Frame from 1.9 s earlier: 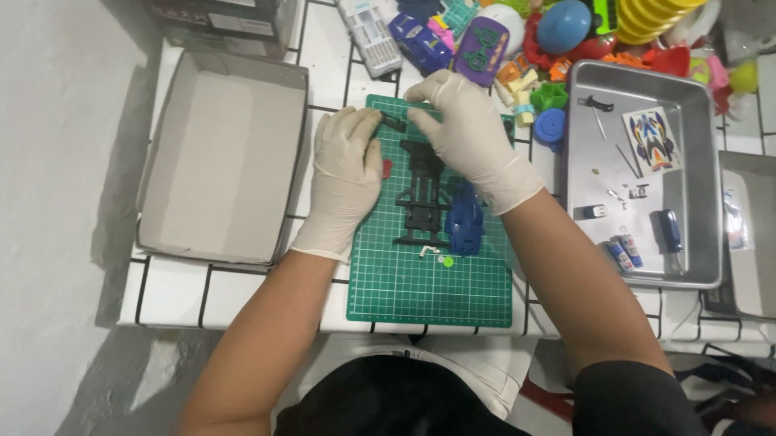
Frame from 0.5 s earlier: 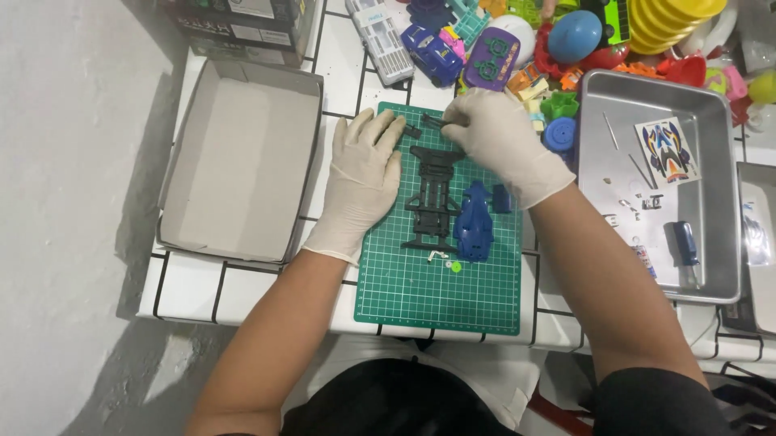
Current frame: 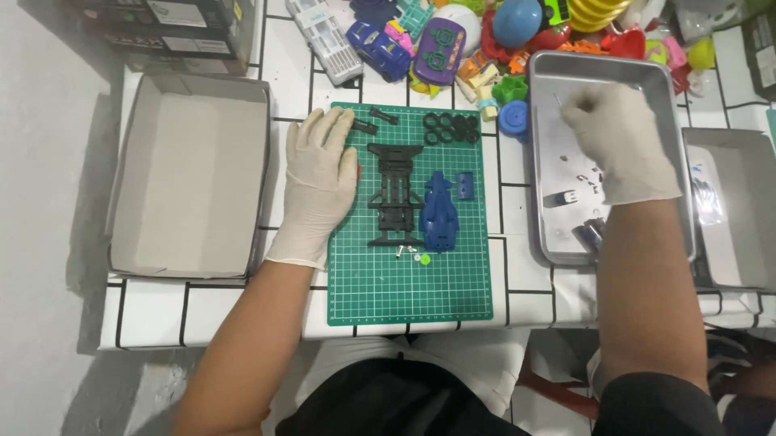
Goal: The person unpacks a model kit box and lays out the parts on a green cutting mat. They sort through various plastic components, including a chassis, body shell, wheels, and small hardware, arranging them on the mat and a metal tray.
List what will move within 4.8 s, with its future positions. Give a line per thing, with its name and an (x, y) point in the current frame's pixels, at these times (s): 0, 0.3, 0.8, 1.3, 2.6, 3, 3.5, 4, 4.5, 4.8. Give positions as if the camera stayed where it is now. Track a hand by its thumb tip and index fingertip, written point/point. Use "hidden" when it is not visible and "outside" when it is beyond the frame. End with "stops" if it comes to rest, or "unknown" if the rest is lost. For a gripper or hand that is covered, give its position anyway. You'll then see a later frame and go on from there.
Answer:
thin metal axle rod: hidden hidden hidden hidden (425, 204) (420, 208) (414, 214) (392, 234) (345, 236) (342, 235)
thin metal axle rod: (558, 102) (558, 102) (564, 108) (558, 104) (421, 204) (417, 210) (411, 215) (391, 236) (344, 237) (341, 236)
left hand: (350, 149)/(351, 113) (347, 149)/(351, 117) (344, 148)/(351, 121) (344, 147)/(353, 123) (440, 251)/(425, 171) (441, 251)/(426, 172) (434, 258)/(417, 174) (418, 276)/(390, 206) (363, 259)/(332, 216) (361, 258)/(329, 213)
right hand: (566, 113)/(558, 123) (601, 146)/(600, 152) (577, 110)/(586, 120) (570, 112)/(578, 121) (414, 204)/(422, 212) (418, 208)/(422, 213) (413, 208)/(415, 223) (406, 239)/(399, 230) (504, 262)/(511, 237) (482, 275)/(492, 282)

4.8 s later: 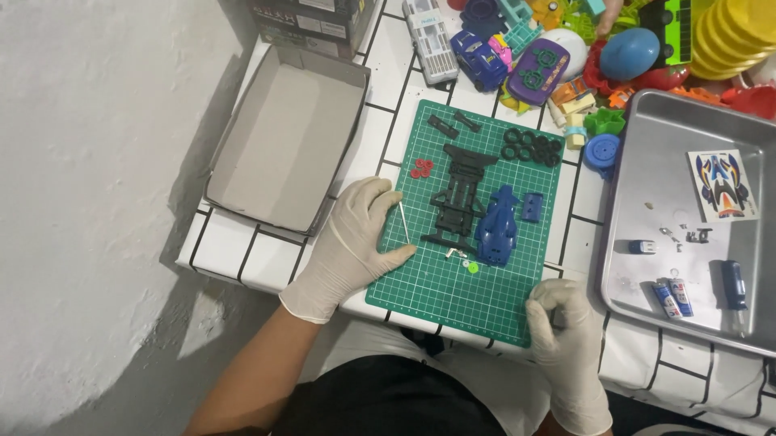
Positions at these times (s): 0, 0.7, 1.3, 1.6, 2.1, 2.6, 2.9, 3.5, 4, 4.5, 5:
left hand: (416, 248)/(399, 198) (420, 245)/(403, 188) (420, 233)/(404, 185) (418, 233)/(404, 185) (415, 229)/(401, 185) (417, 232)/(401, 185) (417, 234)/(402, 187) (414, 227)/(403, 189) stops
right hand: (532, 299)/(542, 309) (553, 301)/(554, 317) (680, 237)/(677, 230) (743, 253)/(735, 243) (597, 224)/(601, 207) (464, 242)/(463, 233) (452, 258)/(454, 250) (701, 258)/(696, 239) (686, 253)/(680, 247) (687, 257)/(679, 250) (698, 253)/(694, 264)

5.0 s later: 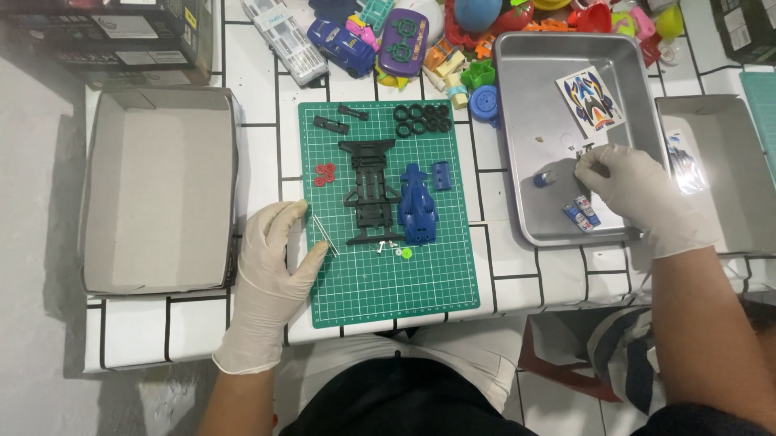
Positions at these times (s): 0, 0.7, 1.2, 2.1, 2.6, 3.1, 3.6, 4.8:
right hand: (586, 168)/(586, 179) (580, 149)/(575, 155) (578, 146)/(567, 146) (579, 152)/(569, 152) (580, 133)/(581, 130) (381, 191)/(373, 183) (333, 200)/(334, 203) (386, 174)/(381, 167)

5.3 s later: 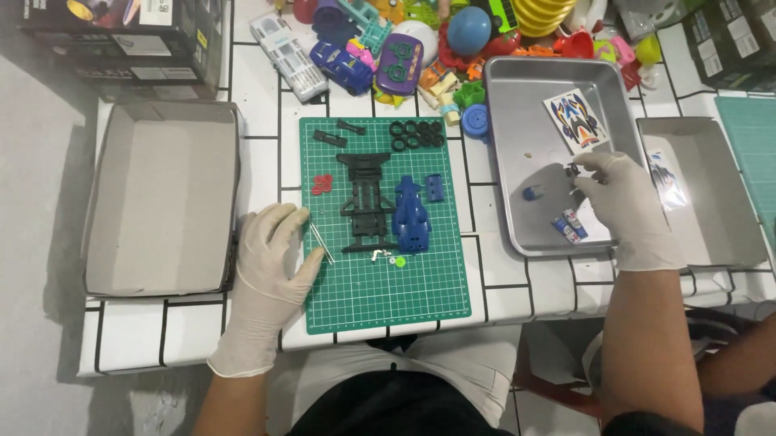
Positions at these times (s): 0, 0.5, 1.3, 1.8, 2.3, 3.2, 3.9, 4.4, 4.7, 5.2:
small black plastic clip: (572, 171) hidden hidden (373, 141) stops
small silver and blue motor: (533, 193) (533, 193) (533, 193) (533, 193) (533, 193) (537, 185) (399, 278) (386, 290) (386, 292) (380, 274)
right hand: (580, 181)/(575, 161) (578, 177)/(566, 170) (565, 168)/(558, 161) (385, 145)/(378, 143) (438, 121)/(423, 113) (537, 194)/(531, 182) (397, 290)/(391, 275) (391, 299)/(380, 288) (391, 292)/(384, 290) (383, 285)/(380, 266)

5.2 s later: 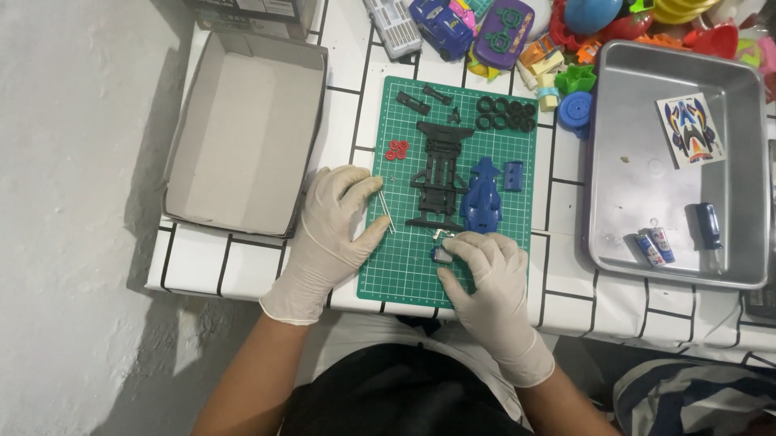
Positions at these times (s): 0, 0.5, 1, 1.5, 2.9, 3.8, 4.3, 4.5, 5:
small silver and blue motor: (441, 254) (441, 254) (442, 255) (442, 255) (427, 296) (433, 308) (469, 289) (484, 272) (460, 276)
left hand: (394, 220)/(381, 183) (394, 218)/(382, 181) (394, 218)/(382, 181) (395, 217)/(381, 180) (388, 212)/(382, 180) (389, 214)/(382, 183) (389, 217)/(380, 184) (394, 220)/(386, 188) (465, 301)/(459, 266)
right hand: (442, 266)/(445, 247) (442, 265)/(442, 252) (487, 260)/(480, 245) (470, 261)/(461, 244) (427, 293)/(427, 284) (435, 309)/(435, 300) (468, 295)/(471, 276) (475, 287)/(484, 256) (452, 288)/(466, 268)

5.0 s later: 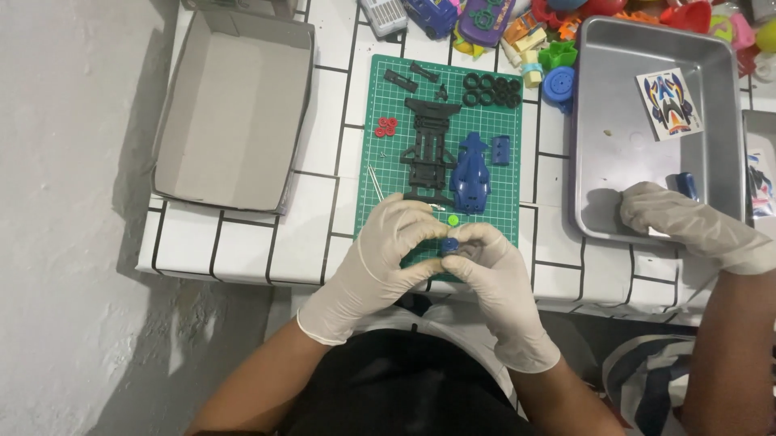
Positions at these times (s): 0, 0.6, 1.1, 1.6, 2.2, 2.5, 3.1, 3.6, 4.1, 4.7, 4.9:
small silver and blue motor: (450, 246) (455, 230) (447, 225) (443, 227) (441, 229) hidden hidden hidden hidden (434, 220) (423, 216)
left hand: (456, 269)/(448, 235) (451, 243)/(447, 225) (442, 232)/(438, 217) (440, 234)/(436, 218) (444, 239)/(435, 223) (445, 240)/(431, 227) (447, 237)/(435, 225) (445, 236)/(434, 227) (447, 243)/(434, 227) (438, 224)/(438, 231) (428, 215)/(426, 229)
right hand: (442, 258)/(456, 239) (448, 243)/(454, 223) (448, 235)/(450, 218) (448, 235)/(445, 219) (449, 227)/(448, 216) (435, 229)/(439, 228) (438, 233)/(441, 234) (438, 235)/(440, 238) (436, 234)/(440, 231) (474, 228)/(471, 213) (473, 228)/(471, 212)

